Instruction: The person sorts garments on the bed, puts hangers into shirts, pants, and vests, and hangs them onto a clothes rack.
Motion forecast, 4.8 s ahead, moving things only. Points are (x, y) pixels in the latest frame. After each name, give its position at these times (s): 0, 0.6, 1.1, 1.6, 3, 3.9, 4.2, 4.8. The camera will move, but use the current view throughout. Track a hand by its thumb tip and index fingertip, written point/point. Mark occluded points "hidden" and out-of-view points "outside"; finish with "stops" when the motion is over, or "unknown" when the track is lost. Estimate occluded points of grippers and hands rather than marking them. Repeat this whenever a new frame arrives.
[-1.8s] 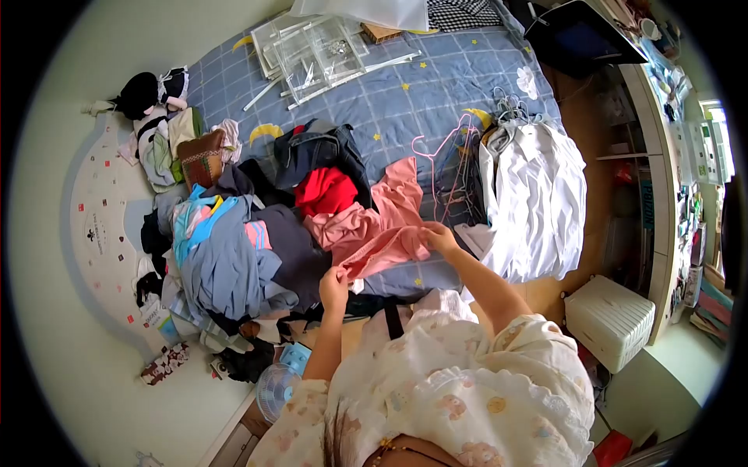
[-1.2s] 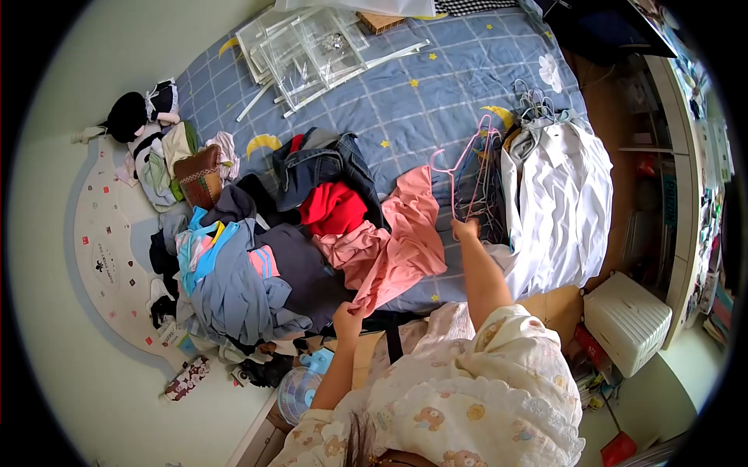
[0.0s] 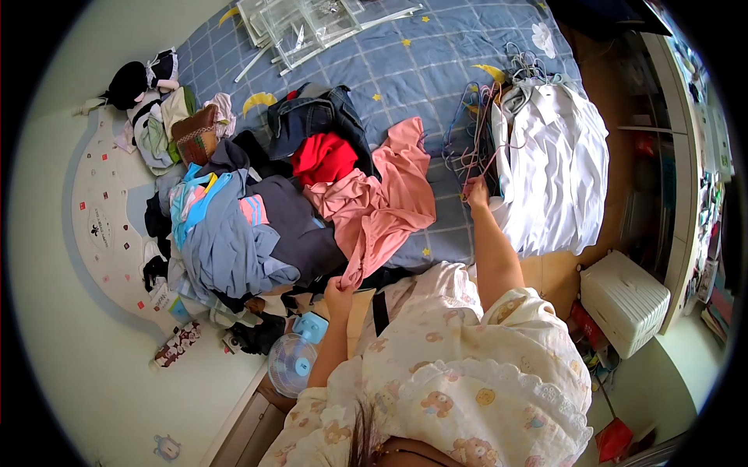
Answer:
pink pants: (380, 208) (379, 206) (364, 210) (306, 263) (269, 425) (270, 390) (280, 383) (275, 374)
pink hanger: (491, 138) (479, 116) (439, 156) (388, 291) (124, 228) (180, 271) (208, 327) (243, 303)
left hand: (352, 283)/(344, 280) (347, 277)/(341, 276) (286, 222)/(285, 216) (205, 197)/(198, 191) (104, 423)/(100, 410) (143, 389)/(144, 384) (153, 364)/(149, 366) (180, 357)/(174, 360)
right hand: (479, 173)/(469, 181) (476, 156)/(471, 159) (471, 203)/(464, 191) (495, 348)/(475, 358) (431, 394)/(423, 430) (373, 354)/(354, 358) (447, 338)/(441, 343) outside

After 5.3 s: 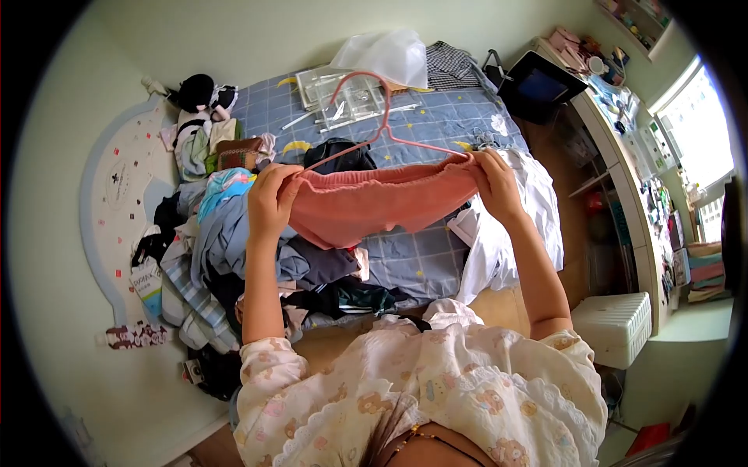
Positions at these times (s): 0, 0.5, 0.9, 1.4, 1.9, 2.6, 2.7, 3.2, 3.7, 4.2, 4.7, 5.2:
pink pants: (374, 204) (450, 240) (479, 317) (508, 399) (551, 391) (575, 271) (569, 247) (518, 206) (513, 215) stops
pink hanger: (383, 142) (453, 183) (478, 253) (513, 323) (574, 306) (569, 216) (560, 192) (499, 147) (499, 147) hidden hidden hidden
left hand: (299, 176)/(294, 168) (387, 267)/(383, 260) (438, 378)/(435, 374) (473, 463)/(468, 461) (536, 430)/(533, 427) (572, 262)/(575, 262) (569, 227)/(571, 226) (521, 209)/(513, 186) (475, 322)/(455, 311) (437, 360)/(419, 354) (394, 357)/(379, 349) (351, 295)/(347, 291)
right hand: (472, 168)/(470, 157) (544, 217)/(543, 212) (575, 294)/(575, 289) (594, 381)/(597, 377) (633, 376)/(636, 373) (630, 236)/(630, 232) (619, 205)/(619, 202) (543, 193)/(549, 173) (548, 254)/(546, 248) (513, 278)/(510, 278) (459, 291)/(456, 290) (387, 230)/(385, 228)

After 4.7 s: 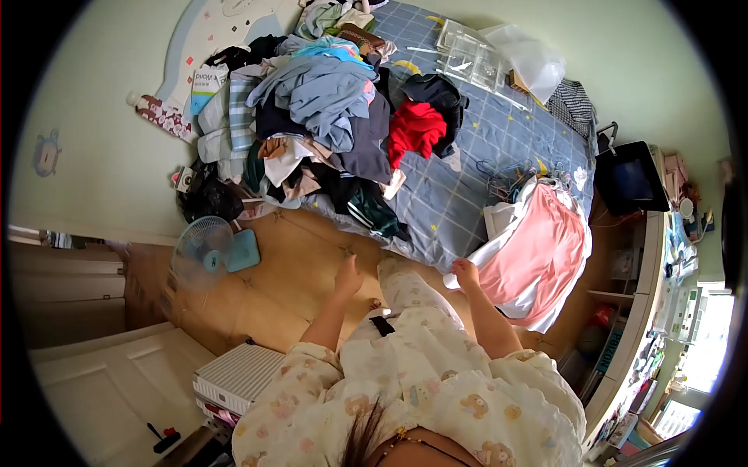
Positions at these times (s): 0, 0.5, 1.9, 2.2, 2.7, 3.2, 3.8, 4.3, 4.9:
red sweater: (416, 128) (416, 128) (406, 128) (410, 105) (397, 109) (435, 141) (437, 182) (424, 114) (405, 140)
left hand: (361, 272)/(354, 256) (368, 195)/(367, 191) (392, 111)/(415, 118) (392, 78)/(419, 85) (389, 80)/(415, 88) (387, 129)/(392, 126) (421, 121)/(432, 118) (389, 12)/(397, 10) (371, 42)/(373, 43)
right hand: (456, 265)/(454, 263) (435, 171)/(435, 169) (414, 152)/(406, 148) (416, 162)/(431, 149) (396, 156)/(394, 138) (495, 78)/(481, 74) (488, 126)/(498, 101) (510, 163)/(526, 145) (521, 176)/(512, 171)

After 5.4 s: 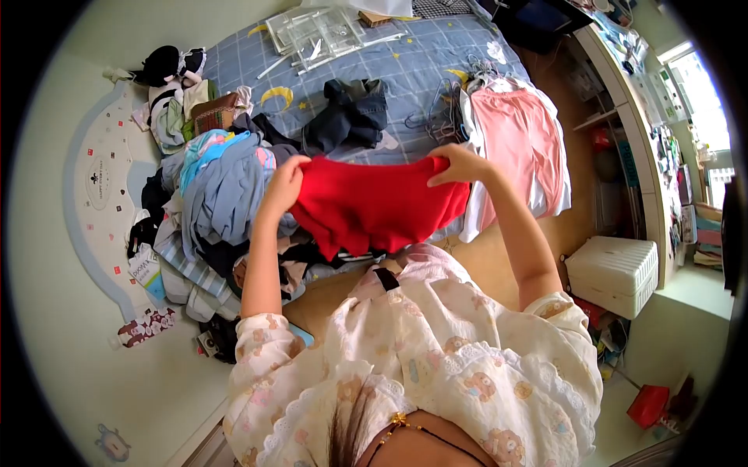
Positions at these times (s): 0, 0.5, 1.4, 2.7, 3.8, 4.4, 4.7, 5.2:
red sweater: (376, 204) (393, 183) (387, 199) (367, 222) (348, 249) (373, 213) (336, 212) (342, 259)
blue hanger: hidden hidden (449, 141) (412, 223) (480, 247) (504, 215) (426, 179) (462, 254)
left hand: (299, 168)/(308, 159) (364, 153)/(355, 156) (350, 222)/(353, 229) (345, 159)/(348, 152) (346, 209)/(342, 216) (394, 201)/(389, 194) (281, 208)/(273, 201) (331, 269)/(322, 272)
right hand: (429, 183)/(431, 164) (410, 144)/(415, 153) (430, 149)/(443, 139) (461, 268)/(448, 263) (530, 243)/(437, 261) (400, 250)/(407, 215) (433, 231)/(433, 228) (367, 284)/(364, 261)

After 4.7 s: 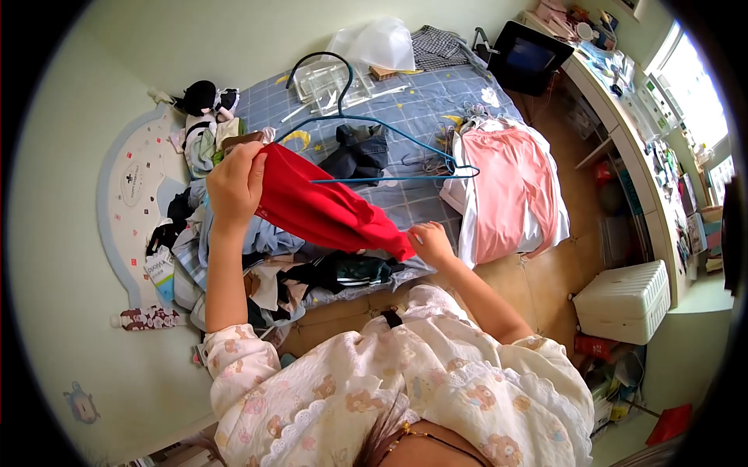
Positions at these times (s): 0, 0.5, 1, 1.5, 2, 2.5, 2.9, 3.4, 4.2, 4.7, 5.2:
red sweater: (321, 208) (318, 234) (334, 257) (334, 244) (324, 246) (336, 253) (371, 246) (521, 272) (549, 217) (505, 185) (502, 183)
blue hanger: (356, 142) (386, 174) (324, 193) (304, 156) (298, 148) (318, 159) (381, 173) (535, 200) (550, 158) (488, 123) (488, 123)
left hand: (266, 152)/(261, 145) (287, 189)/(279, 185) (234, 243)/(225, 239) (221, 237)/(215, 230) (195, 236)/(193, 226) (221, 249)/(218, 245) (252, 242)/(255, 237) (502, 285)/(488, 285) (541, 173)/(532, 165) (475, 153)/(463, 131) (476, 224)/(464, 200)
right hand: (408, 235)/(410, 235) (334, 255)/(334, 236) (419, 230)/(429, 230) (361, 231)/(333, 228) (387, 185)/(388, 175) (400, 193)/(402, 186) (469, 213)/(471, 208) (617, 257)/(619, 253) (607, 163)/(608, 161) (532, 143)/(533, 129) (551, 186)/(552, 174)

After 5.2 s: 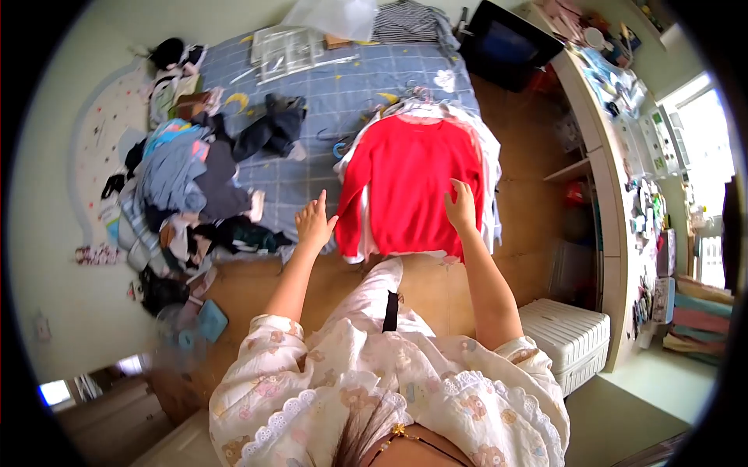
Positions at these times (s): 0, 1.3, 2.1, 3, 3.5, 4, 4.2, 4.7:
dark denim vest: (271, 127) (271, 127) (263, 121) (228, 158) (215, 193) (170, 158) (130, 140) (132, 153)
left hand: (335, 219)/(322, 191) (233, 192)/(231, 181) (246, 167)/(247, 163) (219, 188)/(218, 187) (180, 241)/(183, 231) (137, 168)/(132, 155) (101, 142)/(92, 130) (100, 133)/(97, 122)
right hand: (446, 194)/(453, 180) (299, 157)/(300, 154) (283, 117)/(283, 118) (270, 192)/(275, 191) (238, 200)/(242, 199) (209, 111)/(207, 103) (165, 80)/(163, 69) (158, 92)/(164, 86)

